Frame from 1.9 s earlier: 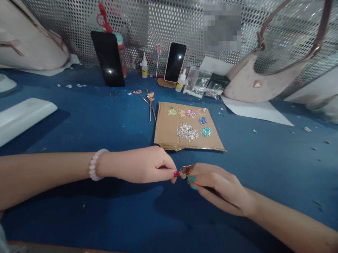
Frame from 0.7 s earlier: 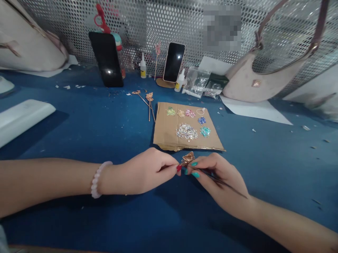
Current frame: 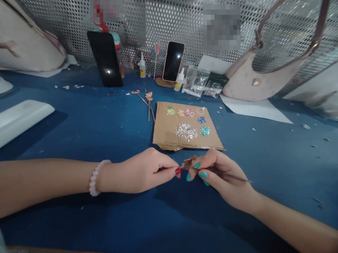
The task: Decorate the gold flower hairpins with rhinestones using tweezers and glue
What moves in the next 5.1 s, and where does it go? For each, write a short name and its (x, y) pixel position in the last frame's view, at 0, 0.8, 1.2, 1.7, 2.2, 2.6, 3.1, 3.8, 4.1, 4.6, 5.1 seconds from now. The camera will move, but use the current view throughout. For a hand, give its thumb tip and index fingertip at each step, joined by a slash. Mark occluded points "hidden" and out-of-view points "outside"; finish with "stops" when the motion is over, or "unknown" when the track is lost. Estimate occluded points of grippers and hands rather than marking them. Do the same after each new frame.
metal tweezers: (221, 174) (220, 177) (220, 178) (217, 182) (216, 190) (215, 185) (217, 177) stops
left hand: (176, 171)/(161, 180) (175, 171)/(160, 177) (175, 171)/(158, 174) (176, 172)/(158, 174) (173, 174)/(158, 175) (176, 173)/(167, 185) (176, 173)/(170, 185) (176, 172)/(173, 184) stops
right hand: (199, 170)/(202, 173) (199, 174)/(200, 173) (199, 175)/(200, 175) (196, 180)/(194, 181) (196, 183)/(194, 189) (196, 181)/(193, 186) (197, 175)/(196, 176) stops

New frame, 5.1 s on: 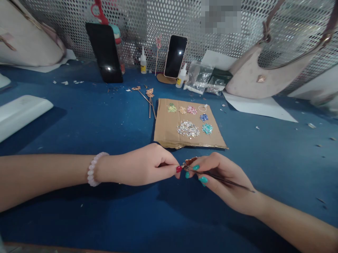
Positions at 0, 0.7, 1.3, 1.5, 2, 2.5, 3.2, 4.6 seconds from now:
gold flower hairpin: (189, 162) (189, 162) (189, 162) (190, 161) (189, 160) (189, 162) (188, 153) (189, 158)
metal tweezers: (221, 179) (220, 180) (221, 177) (223, 177) (220, 176) (220, 173) (234, 183) (214, 185)
left hand: (177, 171)/(174, 183) (178, 170)/(172, 182) (177, 169)/(173, 180) (177, 169)/(173, 181) (175, 168)/(173, 180) (175, 170)/(162, 179) (176, 162)/(168, 172) (179, 165)/(178, 171)
right hand: (199, 177)/(196, 174) (199, 177)/(197, 176) (200, 174)/(199, 173) (202, 175)/(200, 174) (199, 173)/(198, 174) (200, 167)/(200, 173) (206, 179)/(207, 178) (197, 175)/(194, 178)

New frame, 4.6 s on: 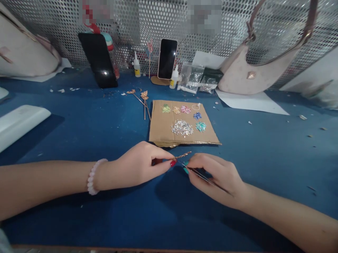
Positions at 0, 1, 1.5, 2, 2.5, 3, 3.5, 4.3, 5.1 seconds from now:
metal tweezers: (206, 179) (207, 164) (206, 161) (205, 162) (207, 168) (204, 167) (207, 165) stops
left hand: (173, 163)/(173, 169) (173, 163)/(170, 172) (173, 163)/(172, 171) (174, 159)/(166, 172) (174, 159)/(154, 166) (172, 161)/(161, 172) (173, 161)/(169, 172) (174, 160)/(156, 169) (174, 160)/(167, 171)
right hand: (191, 171)/(188, 174) (187, 164)/(189, 167) (187, 162)/(189, 166) (187, 162)/(189, 165) (189, 165)/(187, 166) (186, 165)/(184, 167) (188, 163)/(187, 168) (188, 166)/(186, 167) (189, 162)/(186, 167)

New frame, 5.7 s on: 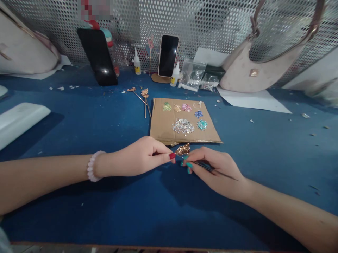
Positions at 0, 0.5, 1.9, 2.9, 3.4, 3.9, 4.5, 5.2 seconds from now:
metal tweezers: (208, 168) (207, 172) (198, 169) (197, 172) (195, 171) (190, 168) (209, 160) (214, 159)
left hand: (176, 157)/(158, 166) (175, 156)/(157, 164) (175, 153)/(161, 167) (172, 153)/(157, 166) (173, 154)/(160, 165) (175, 152)/(160, 169) (177, 151)/(167, 168) (176, 151)/(175, 165)
right hand: (189, 163)/(186, 165) (191, 164)/(186, 165) (191, 164)/(183, 166) (189, 166)/(183, 168) (187, 165)/(183, 168) (186, 162)/(178, 165) (189, 151)/(193, 153) (190, 151)/(197, 152)

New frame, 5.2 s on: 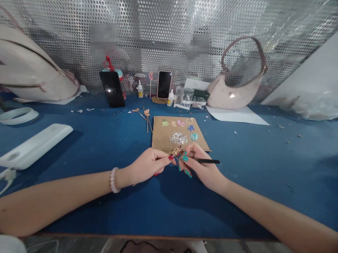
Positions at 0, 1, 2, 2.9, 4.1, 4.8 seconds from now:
gold flower hairpin: (177, 152) (178, 152) (183, 162) (180, 166) (181, 162) (181, 162)
metal tweezers: (200, 161) (200, 163) (208, 169) (210, 160) (198, 178) (199, 180)
left hand: (173, 157)/(173, 169) (174, 158)/(171, 172) (173, 167)/(175, 172) (169, 166)/(167, 173) (170, 167)/(175, 175) (171, 167)/(173, 175)
right hand: (183, 156)/(188, 156) (182, 158)/(188, 158) (187, 162)/(193, 161) (192, 157)/(191, 156) (186, 172)/(180, 174) (187, 173)/(181, 175)

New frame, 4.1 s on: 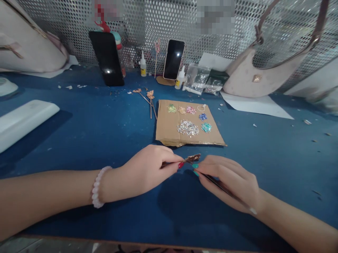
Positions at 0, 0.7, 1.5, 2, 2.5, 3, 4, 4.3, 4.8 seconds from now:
gold flower hairpin: (192, 158) (193, 158) (191, 150) (193, 150) (198, 157) stops
metal tweezers: (220, 185) (221, 187) (230, 194) (230, 190) (213, 179) (199, 171) stops
left hand: (178, 163)/(184, 172) (179, 163)/(180, 173) (176, 153)/(182, 156) (182, 159)/(181, 168) (184, 168)/(188, 174) (185, 168)/(189, 172) (186, 167)/(182, 180) stops
right hand: (200, 173)/(195, 176) (203, 174)/(195, 177) (207, 176)/(201, 180) (209, 175)/(204, 178) unknown

